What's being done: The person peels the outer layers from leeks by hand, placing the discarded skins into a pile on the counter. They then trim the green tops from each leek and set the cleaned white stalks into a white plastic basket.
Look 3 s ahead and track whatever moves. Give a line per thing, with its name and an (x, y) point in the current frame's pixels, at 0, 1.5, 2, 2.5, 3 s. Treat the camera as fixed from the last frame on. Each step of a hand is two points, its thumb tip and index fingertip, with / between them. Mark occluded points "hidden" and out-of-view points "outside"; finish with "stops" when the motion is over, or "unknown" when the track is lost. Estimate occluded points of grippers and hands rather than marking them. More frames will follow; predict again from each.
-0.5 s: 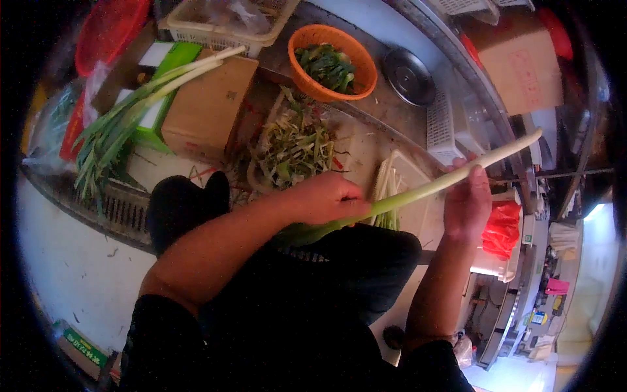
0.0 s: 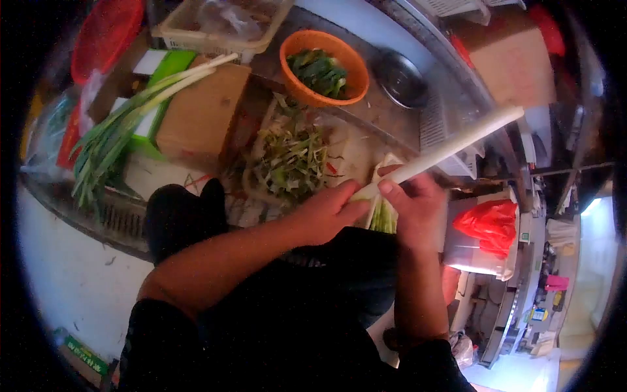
long leek with peeled white stalk: (397, 176) (365, 177) (350, 171) (365, 187) (368, 190)
left hand: (365, 206)/(362, 193) (350, 185)/(350, 204) (339, 171)/(344, 193) (351, 191)/(350, 209) (351, 194)/(349, 213)
right hand: (386, 180)/(394, 173) (407, 174)/(409, 174) (404, 173)/(406, 176) (443, 149)/(437, 146) (447, 149)/(441, 146)

